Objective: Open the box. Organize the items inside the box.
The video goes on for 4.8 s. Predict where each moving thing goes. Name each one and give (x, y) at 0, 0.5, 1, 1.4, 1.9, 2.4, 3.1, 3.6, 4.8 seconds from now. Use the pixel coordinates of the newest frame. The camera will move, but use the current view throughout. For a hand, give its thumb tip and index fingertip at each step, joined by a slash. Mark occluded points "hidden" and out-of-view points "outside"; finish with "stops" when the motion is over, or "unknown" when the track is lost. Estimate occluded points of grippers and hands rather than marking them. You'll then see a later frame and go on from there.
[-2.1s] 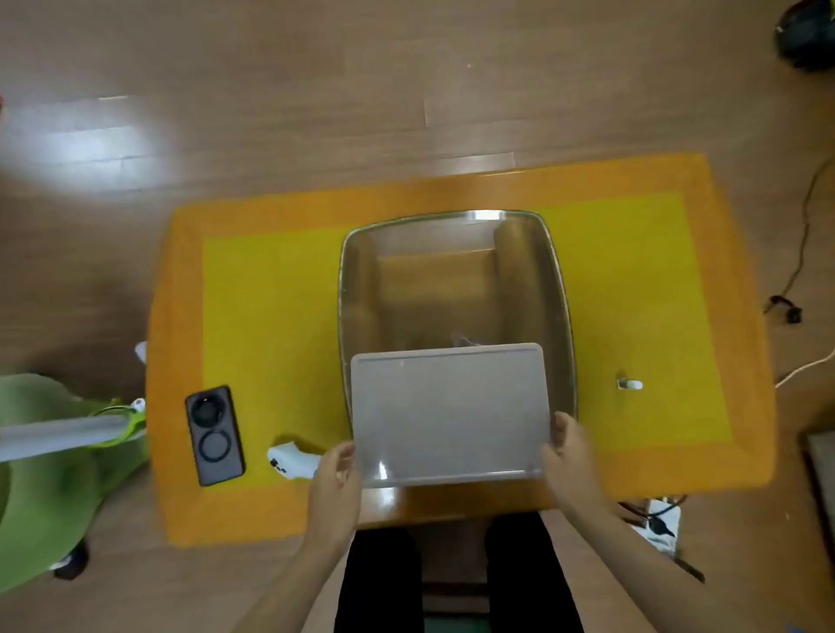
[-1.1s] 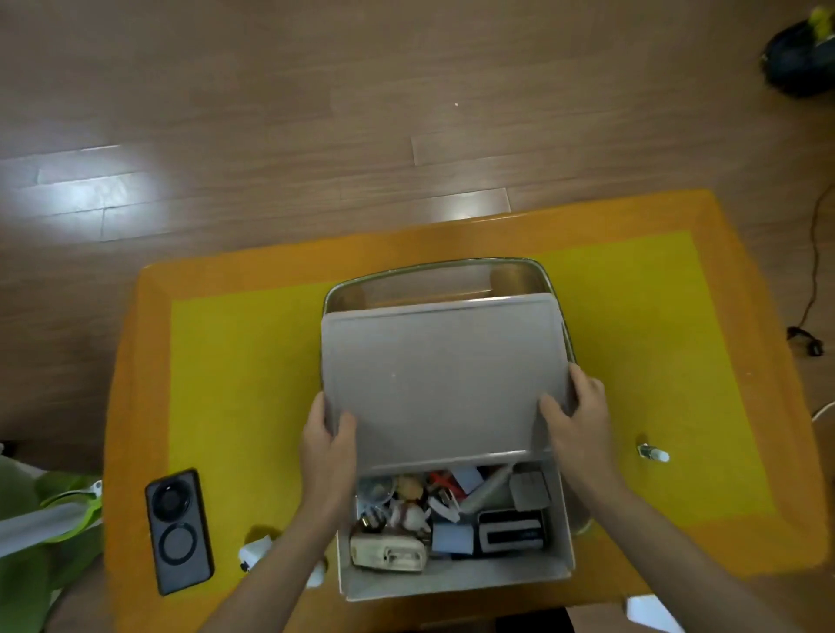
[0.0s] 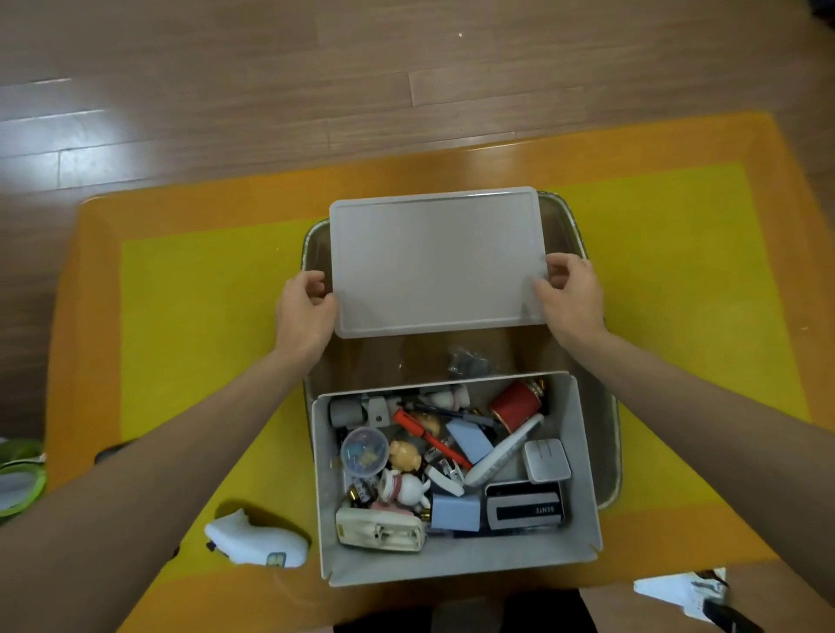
small clear bottle with white cap: (692, 420) (692, 420) (692, 420) (692, 420) (693, 421) (695, 422) (676, 437) (528, 461) (484, 437)
red canister with gold top: (517, 405) (517, 405) (517, 405) (517, 405) (517, 405) (517, 405) (531, 420) (440, 469) (437, 447)
cream remote with open battery slot: (380, 530) (380, 530) (399, 531) (395, 500) (402, 489) (381, 499) stops
left hand: (331, 294)/(320, 276) (396, 533)/(408, 516) (422, 559)/(406, 532) (421, 554)/(394, 528) (437, 556)/(425, 519) (526, 461)/(523, 440) (548, 440)/(545, 390) (449, 484)/(441, 459) (449, 469)/(439, 421)
right hand: (536, 277)/(550, 258) (511, 529)/(494, 510) (467, 523)/(465, 506) (461, 548)/(468, 516) (647, 463)/(640, 459) (673, 434)/(692, 401) (688, 427)/(679, 423) (535, 445)/(537, 453) (520, 473)/(508, 455)

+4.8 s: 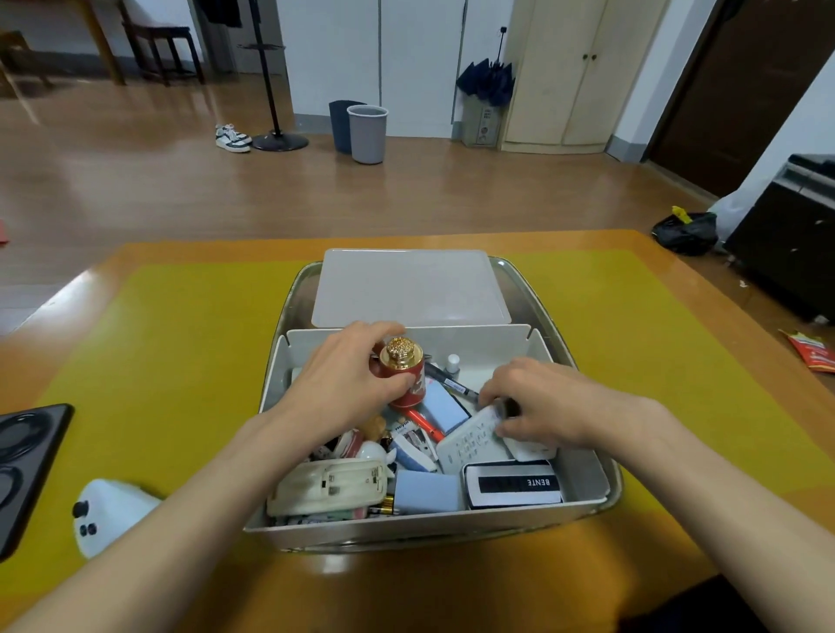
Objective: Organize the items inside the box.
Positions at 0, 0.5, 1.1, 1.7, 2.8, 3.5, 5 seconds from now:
red canister with gold top: (403, 373) (423, 401) (421, 433) stops
white rabbit figurine with black hat: (372, 454) (372, 454) (371, 458) (341, 405) (403, 322) (502, 362) (488, 376)
white rabbit figurine with pink trim: (416, 371) (416, 371) (416, 371) hidden (540, 316) (638, 304) (597, 329)
left hand: (415, 375)/(406, 322) (409, 412)/(390, 392) (359, 462)/(362, 435) (332, 423)/(326, 394) (431, 343)/(403, 303) (504, 372)/(517, 360) (502, 381)/(504, 359)
right hand: (497, 427)/(482, 413) (484, 425)/(485, 420) (426, 361)/(419, 358) (383, 373)/(377, 369) (562, 290)/(542, 301) (643, 269)/(629, 286) (603, 302)/(591, 309)

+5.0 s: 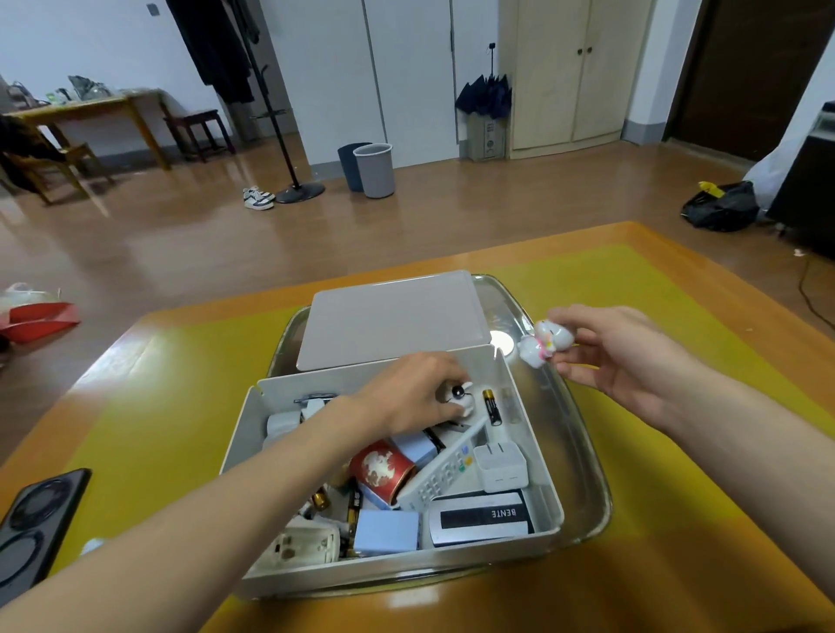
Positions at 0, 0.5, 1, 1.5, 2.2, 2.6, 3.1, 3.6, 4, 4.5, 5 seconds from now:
red canister with gold top: (382, 469) (382, 469) (382, 469) (382, 469) (389, 471) (380, 479) (344, 445) (290, 408) (297, 432) (276, 487) (260, 510)
white rabbit figurine with black hat: (459, 401) (447, 396) (439, 392) (423, 393) stops
white rabbit figurine with pink trim: (544, 343) (498, 348) (467, 377) (453, 394) (427, 393) stops
black and gold battery: (492, 407) (492, 407) (492, 407) (492, 407) hidden hidden (433, 413) (362, 458) hidden hidden hidden
left hand: (466, 406)/(469, 383) (452, 391)/(454, 375) (439, 385)/(444, 361) (400, 401)/(403, 398) (411, 446)/(414, 437) (401, 445)/(404, 441) (376, 462)/(381, 419) (332, 407)/(322, 372) (349, 438)/(341, 373) (339, 503)/(339, 454) (339, 459)/(320, 447)
right hand: (543, 315)/(540, 322) (504, 345)/(508, 329) (466, 372)/(466, 354) (458, 399)/(447, 375) (494, 410)/(497, 405) (488, 412)/(478, 413) (424, 394)/(434, 411) (374, 456)/(350, 460) (394, 449)/(398, 420) (407, 462)/(404, 424) (401, 458)/(398, 422)

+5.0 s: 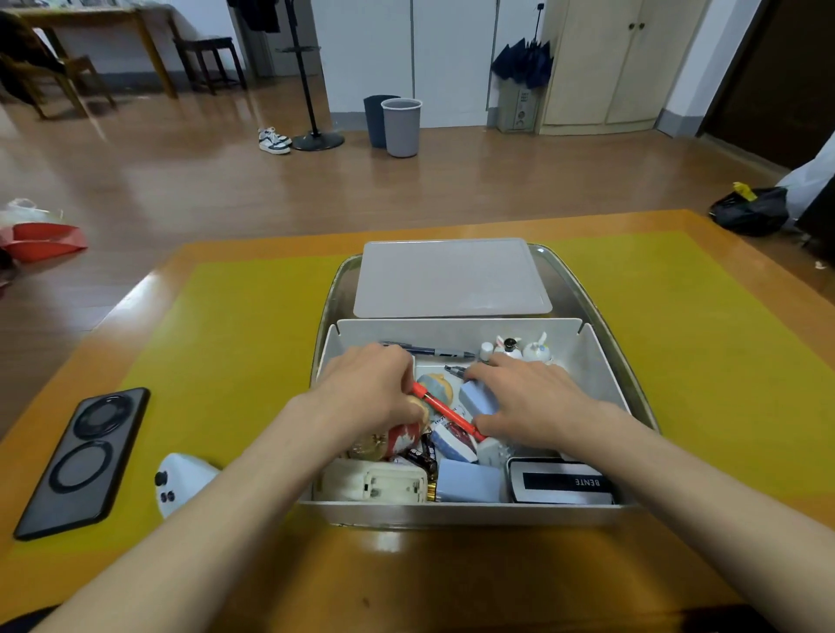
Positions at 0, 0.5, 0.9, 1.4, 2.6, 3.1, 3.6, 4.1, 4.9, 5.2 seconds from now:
red canister with gold top: (395, 437) (362, 427) (336, 420) stops
yellow and teal animal figurine: (434, 392) (434, 392) (427, 393) (388, 345) (468, 356) (505, 372) (581, 331) (583, 328) (571, 333) (625, 330)
light blue charger block: (478, 399) (537, 402) (551, 467) (550, 449) stops
red pen: (446, 411) (446, 411) (446, 411) (446, 411) (473, 407) (450, 393) (431, 382) (478, 378) (353, 377) (430, 435)
black and clear pen: (455, 371) (455, 371) (455, 371) (455, 371) hidden hidden (504, 405) (485, 414) (446, 435) hidden
left hand: (423, 404)/(404, 390) (433, 404)/(413, 380) (440, 404)/(406, 383) (400, 348)/(376, 348) (479, 356)/(452, 362) (513, 385)/(495, 368) (480, 417)/(486, 408) (489, 388)/(477, 385) (458, 467)/(452, 423) (494, 373)/(496, 344)
right hand: (475, 411)/(468, 377) (531, 427)/(506, 380) (533, 468)/(511, 433) (491, 394)/(500, 394) (490, 426)/(493, 436) (498, 425)/(486, 371) (547, 361)/(565, 345) (543, 352)/(559, 342) (532, 349)/(552, 344) (580, 333)/(614, 354)

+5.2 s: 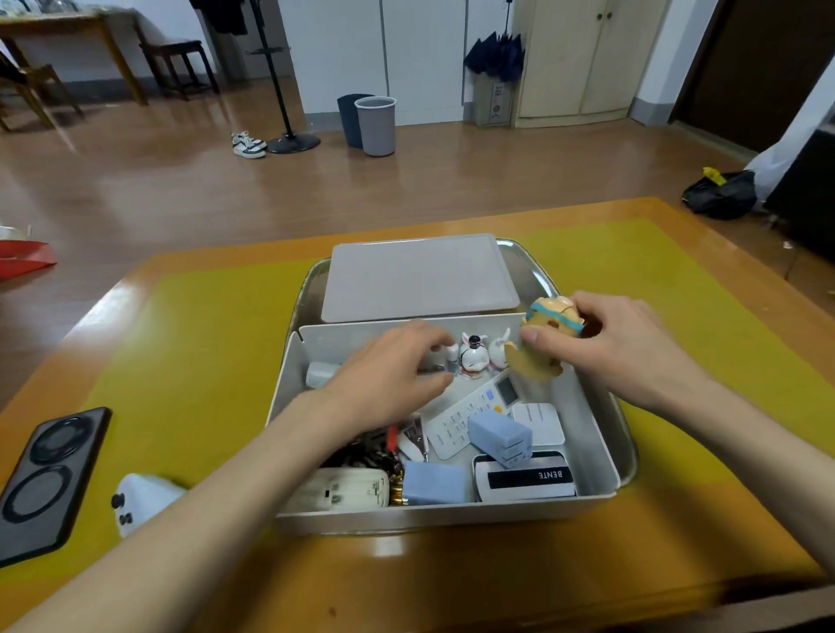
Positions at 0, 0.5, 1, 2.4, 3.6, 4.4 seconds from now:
small clear bottle with white cap: (451, 356) hidden hidden (468, 359) hidden (469, 353)
white rabbit figurine with pink trim: (500, 351) (500, 351) (500, 351) (500, 351) (526, 359) (529, 357)
yellow and teal animal figurine: (549, 326) (612, 318) (617, 313) (587, 336) (651, 316) (614, 318)
left hand: (454, 372)/(456, 343) (477, 354)/(473, 342) (494, 362)/(502, 339) (461, 354)/(472, 355) (535, 360)/(535, 344) (478, 406)/(447, 412)
right hand: (528, 328)/(567, 346) (587, 320)/(622, 341) (587, 317)/(635, 338) (560, 365)/(589, 348) (619, 331)/(656, 335) (583, 339)/(617, 332)

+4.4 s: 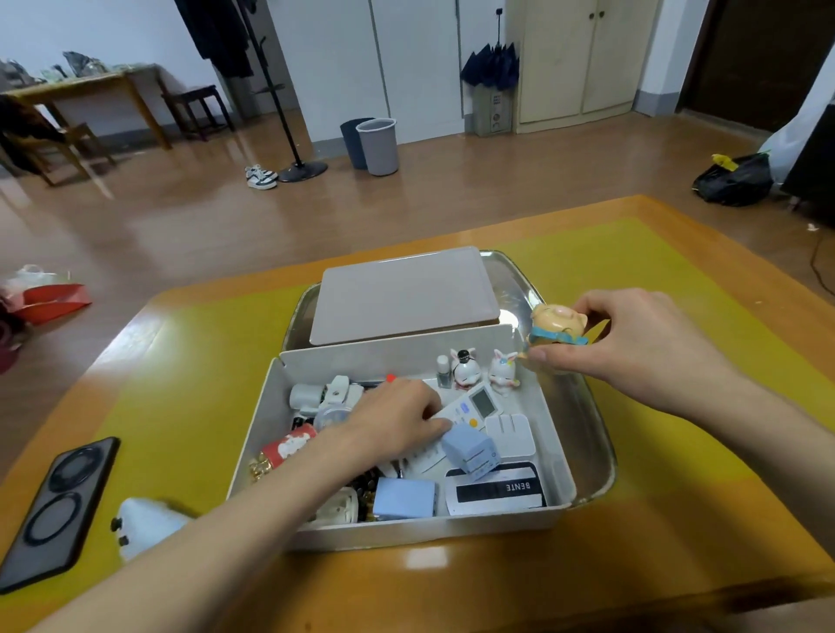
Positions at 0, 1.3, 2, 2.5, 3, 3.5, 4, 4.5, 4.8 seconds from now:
yellow and teal animal figurine: (557, 328) (477, 320) (431, 434) (434, 436) (418, 408) (395, 398) (407, 401) stops
light blue charger block: (470, 449) (422, 410) (342, 392) (276, 377) (276, 377) (276, 377) (276, 377) (333, 374) (343, 390)
white remote control: (450, 423) (286, 409) (286, 409) (286, 409) (286, 409) (286, 409) (286, 409) hidden hidden
black and clear pen: hidden hidden (369, 383) (380, 406) (390, 426) (386, 423) (381, 421) stops
left hand: (448, 420)/(419, 427) (429, 424)/(426, 395) (334, 378)/(337, 362) (419, 413)/(406, 385) (397, 427)/(391, 421) (379, 437)/(376, 427) (419, 418)/(409, 404) (372, 383)/(379, 356) (350, 383)/(361, 368)
right hand: (525, 351)/(565, 341) (473, 355)/(486, 323) (453, 462)/(443, 422) (447, 459)/(447, 426) (415, 428)/(429, 407) (385, 413)/(412, 394) (481, 438)/(483, 403) (475, 426)/(471, 403) (467, 396)/(465, 389)

